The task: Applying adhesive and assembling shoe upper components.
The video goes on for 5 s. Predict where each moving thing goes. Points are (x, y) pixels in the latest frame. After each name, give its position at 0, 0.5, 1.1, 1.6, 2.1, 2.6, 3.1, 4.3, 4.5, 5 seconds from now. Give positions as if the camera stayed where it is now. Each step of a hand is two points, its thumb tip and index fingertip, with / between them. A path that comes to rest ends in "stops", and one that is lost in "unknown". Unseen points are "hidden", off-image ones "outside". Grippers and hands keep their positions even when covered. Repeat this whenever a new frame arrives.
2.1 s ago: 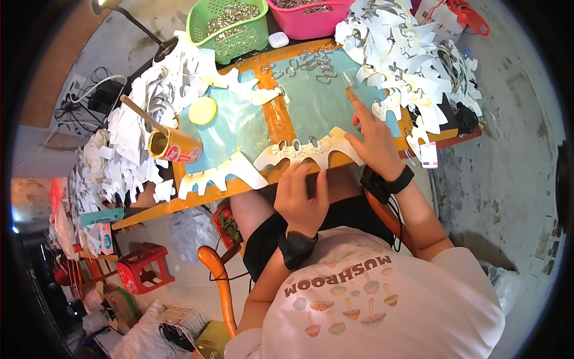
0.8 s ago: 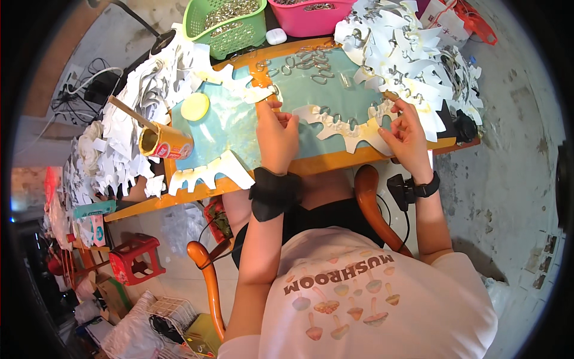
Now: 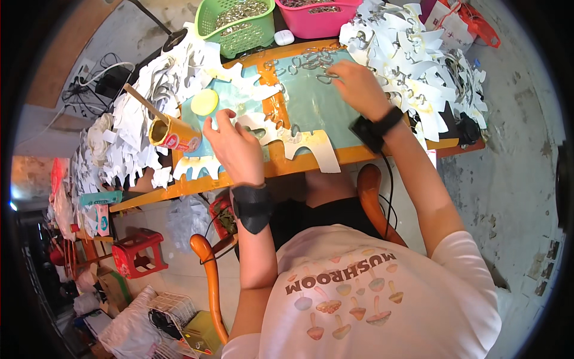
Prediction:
white notched shoe upper piece with metal rings: (289, 137) (281, 135) (276, 136) (284, 136) (289, 133) (291, 132) (293, 133) (299, 132) (305, 137) (297, 129)
silver metal D-ring: (324, 79) (326, 114) (316, 135) (310, 141) (314, 135) (319, 136) (312, 137) (323, 132) (326, 133) (330, 133)
left hand: (235, 122)/(234, 118) (326, 158)/(313, 146) (304, 156)/(294, 145) (309, 160)/(299, 144) (312, 162)/(300, 145) (315, 162)/(302, 147) (317, 160)/(303, 145) (331, 163)/(320, 144) (342, 167)/(334, 148) (335, 137)/(330, 115)
right hand: (336, 83)/(336, 79) (329, 111)/(326, 97) (319, 134)/(315, 123) (316, 141)/(314, 135) (322, 135)/(319, 129) (321, 135)/(317, 130) (316, 134)/(313, 127) (323, 132)/(326, 130) (328, 130)/(333, 129) (337, 134)/(336, 126)

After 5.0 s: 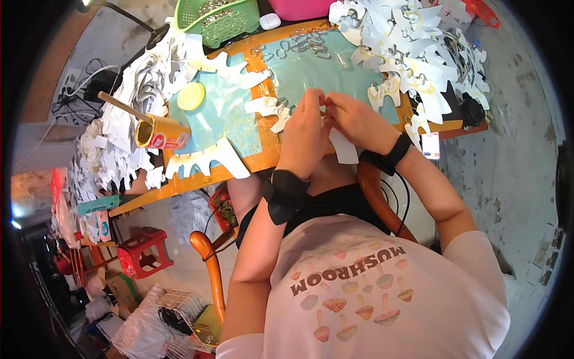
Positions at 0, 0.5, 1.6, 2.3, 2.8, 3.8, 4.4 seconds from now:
white notched shoe upper piece with metal rings: (289, 117) (288, 117) (286, 116) (285, 114) (306, 128) (301, 132) (311, 129)
silver metal D-ring: (324, 118) (329, 118) (331, 115) (332, 113) (335, 127) (330, 137) (339, 121)
left hand: (329, 123)/(323, 99) (325, 127)/(325, 110) (328, 125)/(324, 112) (326, 122)/(321, 107) (326, 141)/(329, 143) (325, 146)/(317, 139) (343, 160)/(335, 146)
right hand: (332, 119)/(331, 111) (343, 136)/(339, 125) (349, 123)/(341, 98) (339, 118)/(340, 82) (338, 135)/(342, 102) (333, 143)/(337, 137) (346, 124)/(348, 119)

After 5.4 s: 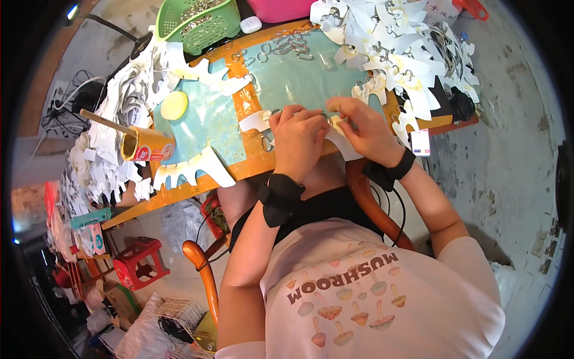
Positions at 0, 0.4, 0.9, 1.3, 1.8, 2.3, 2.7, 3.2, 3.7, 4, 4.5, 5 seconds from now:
left hand: (322, 130)/(324, 127) (322, 130)/(323, 129) (322, 131)/(324, 129) (321, 130)/(324, 130) (322, 129)/(324, 129) (321, 130)/(323, 128) (323, 128)/(325, 126) (323, 128)/(320, 114) (324, 129)/(325, 119) (324, 129)/(326, 128) stops
right hand: (342, 125)/(334, 108) (337, 127)/(326, 108) (335, 126)/(321, 105) (342, 133)/(334, 117) (335, 123)/(337, 92) (332, 128)/(323, 100) (342, 134)/(342, 106) (338, 126)/(341, 93) (339, 129)/(334, 106) (343, 124)/(341, 98) (336, 123)/(321, 102) (340, 134)/(336, 114)

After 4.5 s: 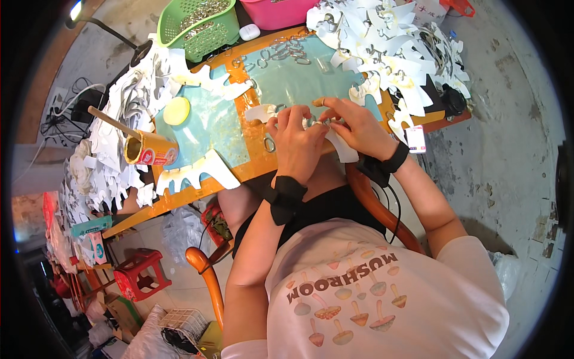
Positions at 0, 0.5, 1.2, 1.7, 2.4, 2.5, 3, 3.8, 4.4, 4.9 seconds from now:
white notched shoe upper piece with metal rings: (305, 123) (304, 122) (303, 124) (310, 126) (308, 135) stops
left hand: (322, 132)/(326, 129) (321, 133)/(323, 129) (327, 129)/(332, 123) (324, 138)/(331, 131) (320, 151)/(327, 136) stops
right hand: (335, 123)/(320, 103) (339, 133)/(334, 114) (339, 134)/(338, 104) (339, 135)/(336, 105) (330, 130)/(331, 98) (329, 130)/(328, 99) (331, 128)/(331, 101) (333, 128)/(337, 100) (337, 133)/(338, 99) (337, 130)/(344, 98)

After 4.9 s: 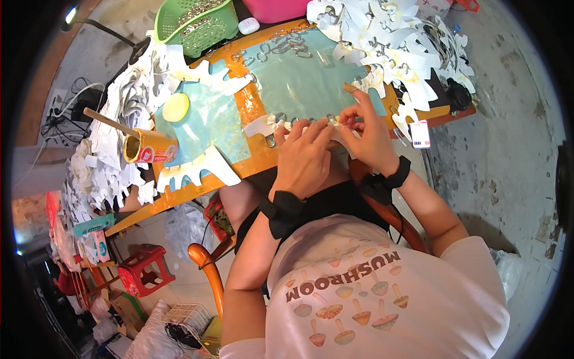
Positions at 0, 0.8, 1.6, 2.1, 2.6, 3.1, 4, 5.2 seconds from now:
left hand: (320, 150)/(332, 129) (336, 132)/(333, 120) (330, 134)/(333, 117) (329, 133)/(327, 104) (329, 135)/(325, 119) (329, 139)/(336, 132) (329, 136)/(328, 118) (324, 140)/(332, 127)
right hand: (340, 125)/(346, 92) (345, 129)/(340, 91) (340, 125)/(339, 92) (342, 127)/(334, 93) (343, 131)/(341, 94) (351, 120)/(357, 89) (347, 124)/(345, 89) (353, 131)/(348, 107)

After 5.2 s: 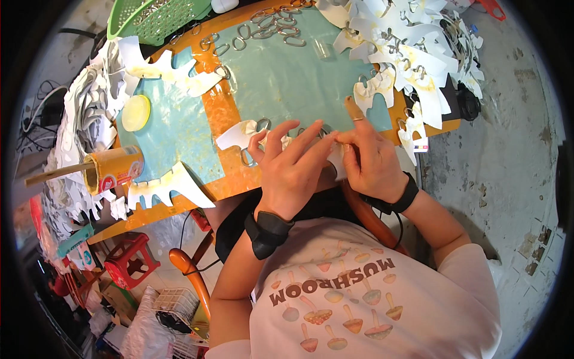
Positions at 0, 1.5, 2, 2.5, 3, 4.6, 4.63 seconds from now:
left hand: (314, 153)/(325, 140) (316, 145)/(313, 143) (312, 148)/(305, 145) (308, 143)/(286, 124) (311, 146)/(300, 121) (317, 149)/(323, 143) (316, 151)/(323, 144)
right hand: (350, 145)/(348, 117) (338, 151)/(330, 99) (340, 151)/(328, 110) (350, 146)/(349, 106) (350, 151)/(348, 121) (342, 145)/(340, 138) (343, 144)/(340, 138)

